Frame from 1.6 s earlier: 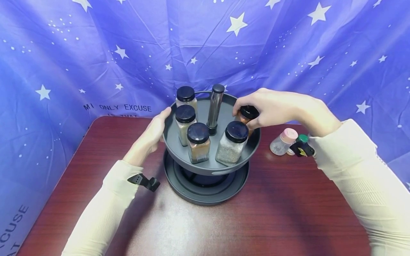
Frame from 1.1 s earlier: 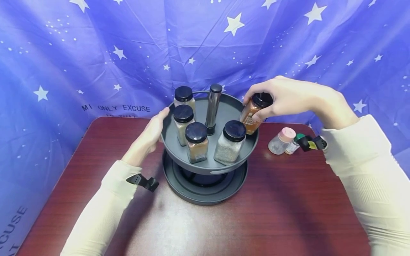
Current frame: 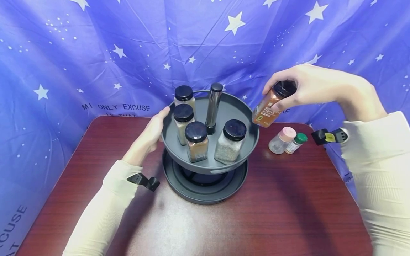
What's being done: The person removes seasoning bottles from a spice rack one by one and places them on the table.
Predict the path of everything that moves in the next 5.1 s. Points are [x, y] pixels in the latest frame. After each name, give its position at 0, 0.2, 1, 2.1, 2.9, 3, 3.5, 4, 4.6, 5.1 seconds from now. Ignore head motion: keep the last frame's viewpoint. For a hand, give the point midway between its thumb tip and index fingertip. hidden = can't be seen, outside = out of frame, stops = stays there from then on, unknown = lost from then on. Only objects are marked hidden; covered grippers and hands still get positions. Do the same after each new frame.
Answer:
orange spice jar with black lid: [273, 104] [277, 103] [287, 106] [291, 124] [288, 137] [288, 138] [287, 144] [284, 148] [280, 151] [279, 152]
right hand: [276, 102] [281, 101] [290, 101] [295, 119] [292, 135] [293, 136] [294, 140] [292, 143] [288, 148] [288, 152]

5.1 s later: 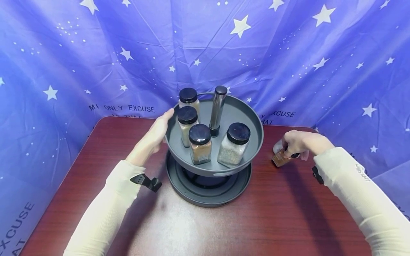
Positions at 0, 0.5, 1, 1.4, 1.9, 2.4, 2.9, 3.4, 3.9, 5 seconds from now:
right hand: [293, 155] [292, 159] [290, 156] [294, 149] [291, 136] [289, 126] [283, 124] [277, 121] [259, 130] [235, 142]

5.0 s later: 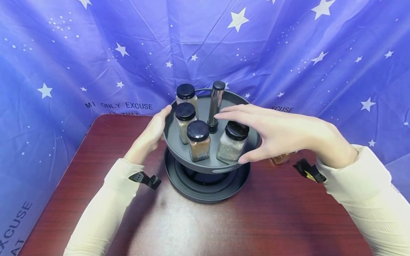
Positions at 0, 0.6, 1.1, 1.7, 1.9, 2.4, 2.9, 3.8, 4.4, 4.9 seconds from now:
pale green seasoning jar with black lid: [233, 142] [233, 142] [231, 143] [233, 142] [237, 140] [247, 134] [255, 126] [281, 116] [292, 114] [303, 113]
right hand: [233, 138] [226, 146] [229, 147] [232, 143] [236, 140] [246, 129] [256, 118] [282, 108] [294, 106] [303, 105]

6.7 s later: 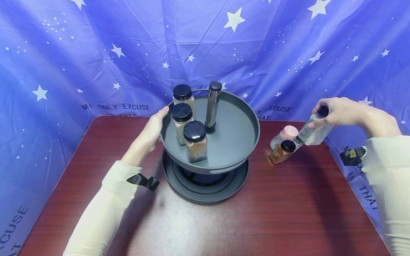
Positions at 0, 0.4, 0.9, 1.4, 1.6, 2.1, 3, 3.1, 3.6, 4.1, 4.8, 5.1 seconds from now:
pale green seasoning jar with black lid: [316, 127] [316, 131] [314, 138] [310, 142] [309, 143] [302, 145] [301, 148] [301, 148] [297, 150] stops
right hand: [317, 120] [317, 125] [315, 132] [311, 137] [309, 138] [305, 140] [307, 142] [307, 143] [306, 145] [305, 145] [306, 144] [309, 139]

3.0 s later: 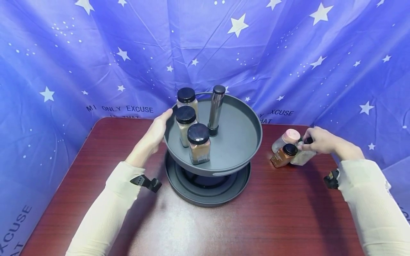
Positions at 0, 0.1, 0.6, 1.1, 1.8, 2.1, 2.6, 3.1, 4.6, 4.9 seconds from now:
right hand: [308, 145] [309, 146] [308, 149] [307, 148] [308, 147] [311, 142] [298, 118] [253, 129] [216, 172] [212, 172]

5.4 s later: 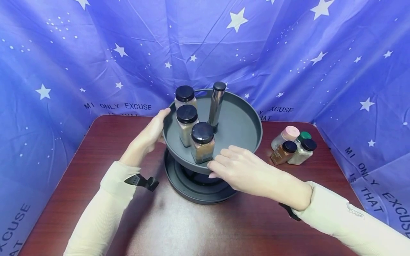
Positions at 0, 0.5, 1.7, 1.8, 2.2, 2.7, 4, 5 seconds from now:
right hand: [217, 171] [242, 168] [253, 164] [248, 167] [218, 171] [187, 161] [204, 170] [204, 171]

